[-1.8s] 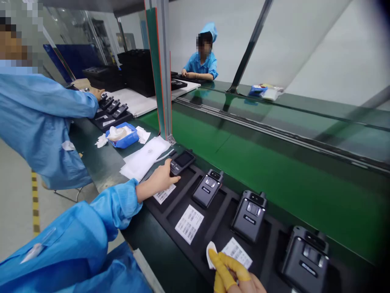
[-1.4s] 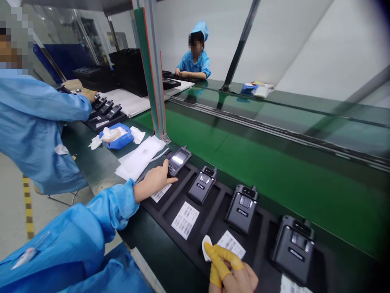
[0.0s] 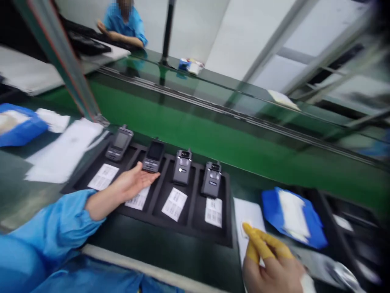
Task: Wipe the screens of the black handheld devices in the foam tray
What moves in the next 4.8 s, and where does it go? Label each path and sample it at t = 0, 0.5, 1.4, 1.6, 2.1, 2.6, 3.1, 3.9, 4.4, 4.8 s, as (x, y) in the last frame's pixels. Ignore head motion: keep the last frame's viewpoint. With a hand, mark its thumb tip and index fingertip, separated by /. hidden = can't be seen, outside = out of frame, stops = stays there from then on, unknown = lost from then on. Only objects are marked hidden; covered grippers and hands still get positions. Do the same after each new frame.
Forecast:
black handheld device: (182, 167) (182, 167) (180, 160) (177, 159) (183, 165) (185, 164) stops
black handheld device: (211, 179) (211, 179) (220, 176) (219, 169) (216, 175) stops
small white wiping pad: (245, 230) (255, 229) (258, 263) (258, 263) (258, 263) (258, 263) (258, 263) (317, 271) (295, 210) (215, 162)
left hand: (143, 160)/(152, 171) (147, 164)/(153, 173) (187, 175)/(174, 155) (178, 161)/(180, 165) (175, 167)/(187, 172) (176, 173)/(185, 179) (174, 178)/(179, 177) (199, 208)/(197, 196) (215, 239)/(215, 216) (217, 235)/(213, 202)
right hand: (254, 240)/(247, 230) (265, 244)/(260, 243) (218, 187)/(232, 184) (228, 179)/(219, 179) (221, 186)/(214, 188) (210, 187)/(226, 186) (203, 186)/(222, 185) (317, 275)/(315, 266) (309, 224)/(306, 216) (224, 172)/(216, 169)

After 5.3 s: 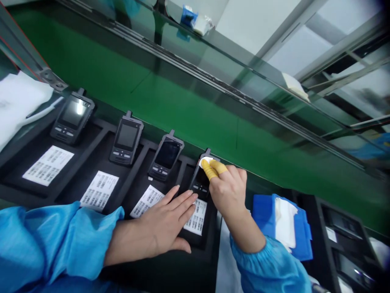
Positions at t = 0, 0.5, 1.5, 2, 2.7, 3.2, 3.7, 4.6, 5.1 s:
small white wiping pad: (205, 162) (211, 160) (199, 184) (209, 192) (221, 171) (232, 175) (201, 184) (157, 167) (146, 158)
left hand: (193, 253)/(196, 209) (193, 251)/(196, 208) (193, 251)/(198, 209) (193, 249)/(197, 210) (190, 248)/(194, 211) (191, 247)/(194, 211) (190, 245)/(194, 211) (147, 227)/(153, 194) (147, 225)/(155, 194)
right hand: (212, 177)/(207, 180) (218, 171)/(212, 175) (207, 199)/(198, 200) (219, 206)/(205, 200) (229, 179)/(221, 184) (239, 187)/(232, 188) (214, 193)/(202, 189) (176, 177)/(166, 174) (163, 168)/(158, 167)

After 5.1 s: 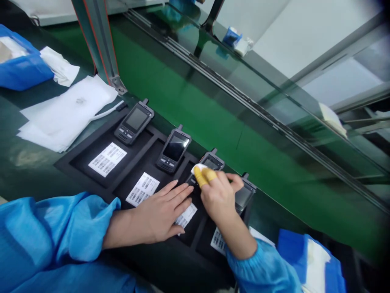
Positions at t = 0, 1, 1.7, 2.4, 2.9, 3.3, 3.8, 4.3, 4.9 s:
small white wiping pad: (199, 169) (218, 164) (215, 173) (196, 177) (220, 173) (192, 199) (195, 179) (185, 149) (174, 136)
left hand: (184, 231)/(193, 202) (185, 230)/(194, 203) (184, 228)/(195, 202) (184, 224)/(192, 204) (181, 215)/(183, 203) (182, 214)/(184, 203) (183, 221)/(185, 207) (161, 215)/(164, 184) (160, 221)/(163, 183)
right hand: (205, 180)/(198, 177) (227, 182)/(216, 181) (224, 190)/(213, 185) (203, 189)/(197, 192) (228, 190)/(220, 184) (208, 213)/(199, 216) (201, 192)/(194, 193) (198, 162)/(188, 159) (180, 152)/(175, 155)

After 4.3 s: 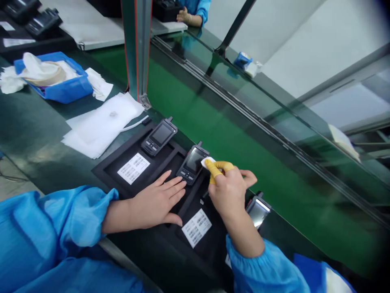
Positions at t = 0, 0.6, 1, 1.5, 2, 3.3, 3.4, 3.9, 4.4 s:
small white wiping pad: (207, 162) (196, 149) (197, 156) (196, 149) (192, 177) (174, 182) (196, 163) (188, 182) (192, 167)
left hand: (183, 223)/(185, 194) (182, 229)/(184, 192) (182, 229)/(184, 192) (179, 226)/(183, 192) (179, 225)/(185, 192) (178, 206)/(170, 207) (179, 204)/(175, 203) (178, 215)/(184, 189) (177, 215)/(182, 188)
right hand: (219, 176)/(209, 172) (201, 165)/(195, 167) (202, 172)/(196, 174) (206, 161)/(199, 164) (199, 189)/(190, 184) (188, 186)/(181, 185) (201, 179)/(192, 175) (196, 196)/(187, 193) (199, 181)/(190, 177)

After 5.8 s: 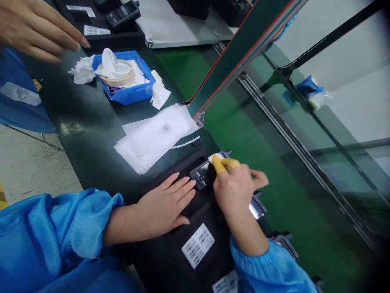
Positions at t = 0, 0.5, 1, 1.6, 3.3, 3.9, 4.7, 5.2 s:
small white wiping pad: (214, 158) (220, 154) (201, 183) (199, 186) outside outside (273, 250) (271, 218)
right hand: (219, 176)/(211, 176) (229, 169)/(221, 167) (207, 199)/(199, 189) (207, 203)/(198, 199) outside outside (286, 278)/(269, 267) (289, 246)/(271, 232)

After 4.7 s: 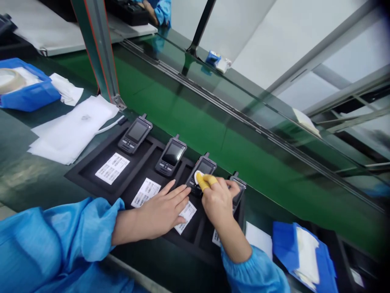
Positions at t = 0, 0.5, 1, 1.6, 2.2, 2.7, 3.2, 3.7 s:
small white wiping pad: (199, 177) (184, 154) (161, 168) (175, 161) (137, 130) (140, 139) (190, 138) (264, 184)
left hand: (187, 219)/(190, 200) (166, 202)/(168, 188) (160, 202)/(162, 184) (158, 202)/(161, 185) (125, 175)/(128, 162) (125, 175)/(128, 162) (122, 174)/(127, 161) (174, 212)/(183, 196)
right hand: (209, 188)/(201, 190) (197, 165)/(188, 164) (174, 172)/(168, 174) (185, 171)/(177, 169) (144, 141)/(140, 143) (147, 147)/(142, 148) (196, 153)/(195, 150) (275, 200)/(266, 191)

